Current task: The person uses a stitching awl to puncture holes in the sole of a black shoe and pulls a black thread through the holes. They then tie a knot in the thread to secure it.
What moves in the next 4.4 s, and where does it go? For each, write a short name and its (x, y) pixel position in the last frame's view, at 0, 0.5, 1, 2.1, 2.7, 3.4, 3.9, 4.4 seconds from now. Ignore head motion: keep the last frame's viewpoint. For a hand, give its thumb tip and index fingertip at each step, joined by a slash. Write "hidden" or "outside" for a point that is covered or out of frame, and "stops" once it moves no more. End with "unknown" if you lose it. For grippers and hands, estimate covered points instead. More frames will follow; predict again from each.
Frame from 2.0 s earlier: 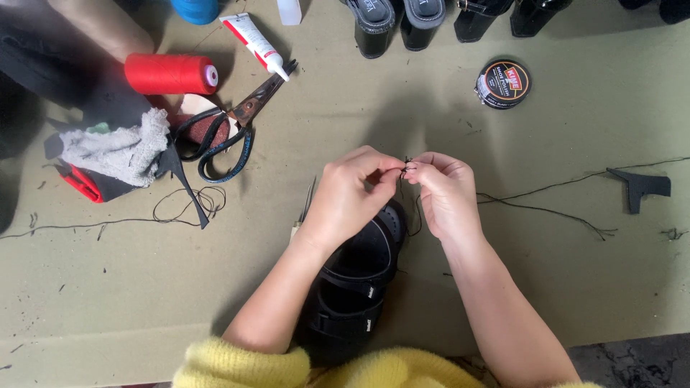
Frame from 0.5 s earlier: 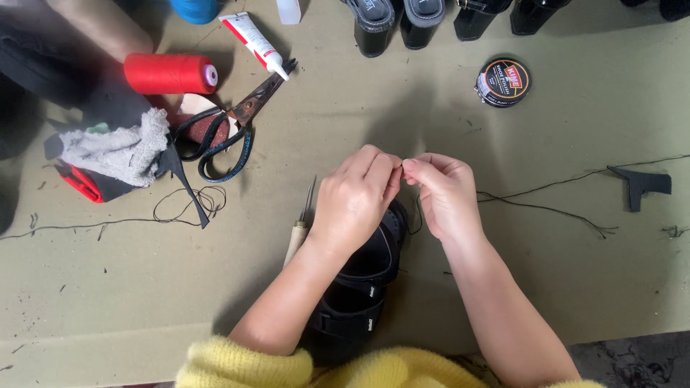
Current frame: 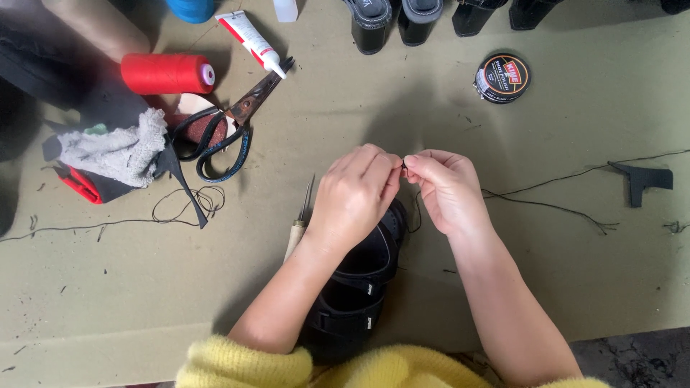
left hand: (391, 164)/(390, 173) (389, 166)/(391, 174) (393, 168)/(392, 179) (382, 167)/(385, 171) (386, 169)/(395, 166) (389, 170)/(391, 167) (397, 175)/(389, 154) (401, 172)/(402, 163)
right hand: (406, 161)/(407, 168) (404, 163)/(406, 167) (406, 164)/(407, 168) (397, 172)/(395, 167) (404, 167)/(405, 167) (399, 170)/(399, 170) (401, 177)/(405, 174) (401, 172)/(406, 171)

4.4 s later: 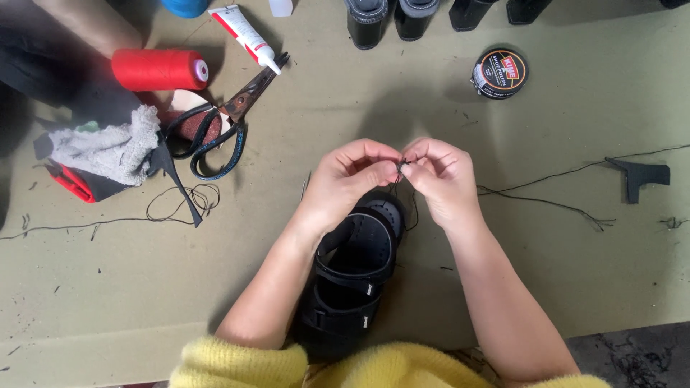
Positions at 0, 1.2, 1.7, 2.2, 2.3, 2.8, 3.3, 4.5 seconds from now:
black thread: (401, 165) (388, 161) (385, 161) stops
left hand: (399, 167)/(399, 158) (379, 164)/(383, 164) (372, 161)/(375, 164) (382, 165)/(386, 164) (381, 163)/(384, 163) (386, 164)/(386, 161) (376, 160)/(383, 160) (375, 170)/(380, 167)
right hand: (398, 167)/(404, 166) (393, 164)/(394, 161) (393, 163)/(388, 164) (389, 165)/(393, 159) (388, 164)/(392, 160) stops

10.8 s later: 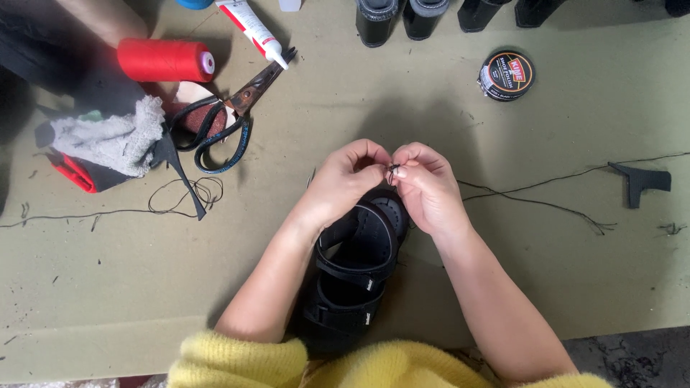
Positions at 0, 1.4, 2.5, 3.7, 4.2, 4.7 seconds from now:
left hand: (388, 171)/(395, 165) (377, 172)/(384, 170) (381, 164)/(390, 159) (375, 166)/(384, 160) (380, 168)/(383, 163) (365, 157)/(371, 159)

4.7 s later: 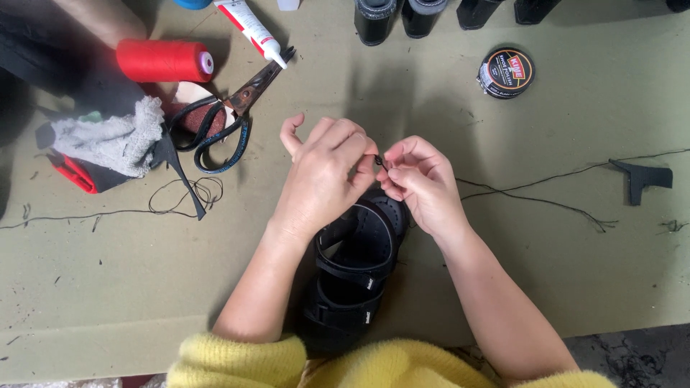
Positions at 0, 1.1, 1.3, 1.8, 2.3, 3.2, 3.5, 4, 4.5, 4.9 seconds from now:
black thread: (381, 163) (379, 164) (376, 165) (381, 173) (389, 191) (384, 169) (387, 164) (385, 166) (367, 172) (369, 167)
left hand: (363, 156)/(369, 158) (353, 152)/(362, 157) (349, 152)/(368, 142) (370, 173)/(370, 179) (378, 189)/(383, 206) (355, 164)/(364, 173) (362, 164)/(368, 175) (363, 165)/(363, 178) (344, 167)/(357, 184) (352, 156)/(369, 172)
right hand: (389, 169)/(390, 158) (389, 178)/(381, 153) (385, 169)/(379, 161) (383, 170)/(382, 176) (392, 191)/(403, 196) (397, 177)/(394, 183) (455, 151)/(446, 174) (457, 149)/(451, 177) (459, 130)/(442, 154) (367, 185)/(365, 180)

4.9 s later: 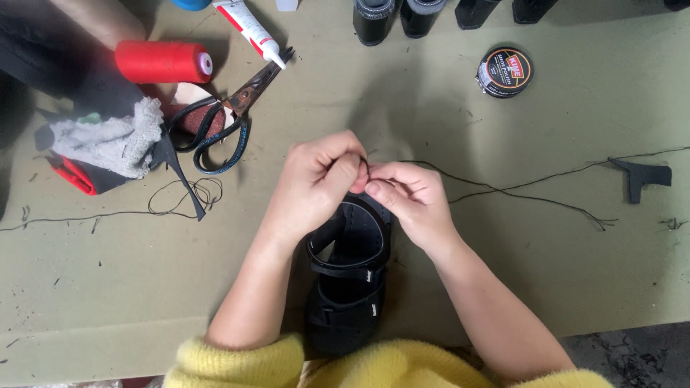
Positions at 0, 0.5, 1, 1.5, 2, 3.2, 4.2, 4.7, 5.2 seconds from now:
black thread: (369, 167) (407, 153) (414, 153) (419, 162) (419, 158) (404, 157) (415, 157) (402, 153) (417, 157)
left hand: (352, 155)/(369, 172) (401, 174)/(401, 150) (378, 162)/(399, 155) (381, 180)/(389, 194) (380, 172)/(403, 135) (394, 160)/(406, 175) (393, 163)/(402, 181) (389, 156)/(400, 174) (395, 166)/(399, 186)
right hand: (367, 184)/(365, 180) (407, 150)/(398, 150) (438, 135)/(429, 143) (439, 136)/(434, 153) (442, 132)/(434, 144) (402, 159)/(400, 147) (474, 121)/(462, 123) (398, 157)/(396, 135) (405, 148)/(403, 151)

